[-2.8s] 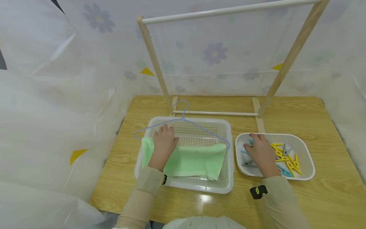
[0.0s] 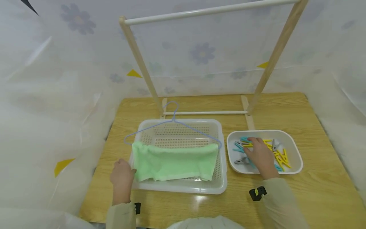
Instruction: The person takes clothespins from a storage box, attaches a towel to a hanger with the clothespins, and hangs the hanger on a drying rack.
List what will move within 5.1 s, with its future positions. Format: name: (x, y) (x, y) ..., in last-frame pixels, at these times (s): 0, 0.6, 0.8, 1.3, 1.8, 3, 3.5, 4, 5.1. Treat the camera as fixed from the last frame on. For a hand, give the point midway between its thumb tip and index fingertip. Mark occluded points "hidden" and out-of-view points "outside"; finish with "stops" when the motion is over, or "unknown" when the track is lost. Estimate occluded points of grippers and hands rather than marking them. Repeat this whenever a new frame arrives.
left hand: (130, 169) (132, 175) (132, 177) (130, 179) stops
right hand: (248, 144) (249, 145) (250, 145) (250, 146) (244, 157) (244, 160) (244, 161) (245, 163) (245, 159)

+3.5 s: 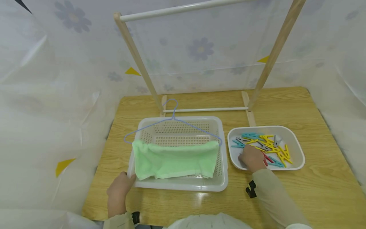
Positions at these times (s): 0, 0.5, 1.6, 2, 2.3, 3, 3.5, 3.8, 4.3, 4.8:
gray clothespin: (241, 159) (241, 159) (241, 158) (242, 156) (243, 151) (245, 143) (245, 141) stops
left hand: (132, 176) (132, 176) (130, 178) (130, 178) (130, 178) (130, 179) (130, 177) (130, 177) (129, 172) (128, 161)
right hand: (246, 158) (247, 159) (246, 155) (246, 153) (246, 149) (248, 147) (250, 146) (249, 145) (247, 143) (246, 142)

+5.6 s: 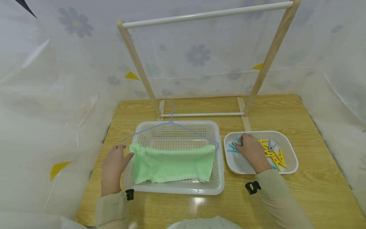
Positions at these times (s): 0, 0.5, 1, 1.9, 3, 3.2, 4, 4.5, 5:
gray clothespin: (240, 141) (240, 140) (240, 139) (239, 138) (239, 137) (238, 136) (235, 134) (234, 133) (231, 133)
left hand: (130, 151) (132, 144) (133, 139) (140, 134) (150, 131) (152, 130) (157, 129) (162, 127) (166, 124)
right hand: (241, 144) (241, 142) (240, 142) (239, 140) (238, 139) (237, 138) (235, 134) (233, 135) (230, 135)

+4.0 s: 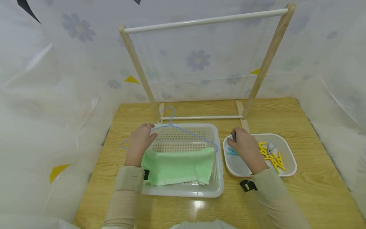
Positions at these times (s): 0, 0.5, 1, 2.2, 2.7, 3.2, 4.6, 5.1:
gray clothespin: (234, 136) (233, 136) (230, 135) (220, 138) (218, 139) (217, 140) stops
left hand: (157, 131) (162, 129) (165, 127) (170, 127) (171, 126) (172, 129) (169, 129) (168, 127)
right hand: (233, 137) (232, 137) (229, 137) (219, 141) (217, 142) (216, 142) stops

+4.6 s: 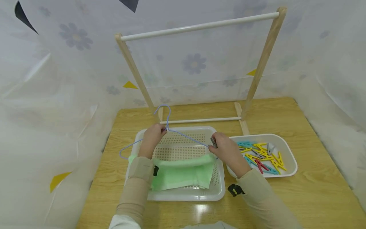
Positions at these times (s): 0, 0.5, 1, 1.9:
blue wire hanger: (168, 130) (166, 129) (164, 127) (160, 118)
light green towel: (172, 174) (172, 173) (172, 168) (169, 147)
gray clothespin: (214, 142) (214, 142) (214, 143) (210, 135)
left hand: (169, 132) (167, 131) (164, 131) (160, 123)
right hand: (213, 144) (213, 144) (212, 145) (209, 137)

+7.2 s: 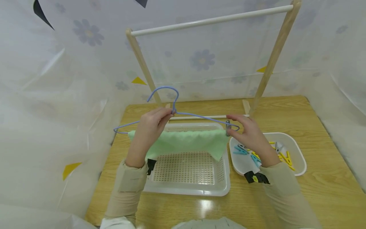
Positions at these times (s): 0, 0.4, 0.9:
right hand: (229, 123) (219, 120) (218, 123)

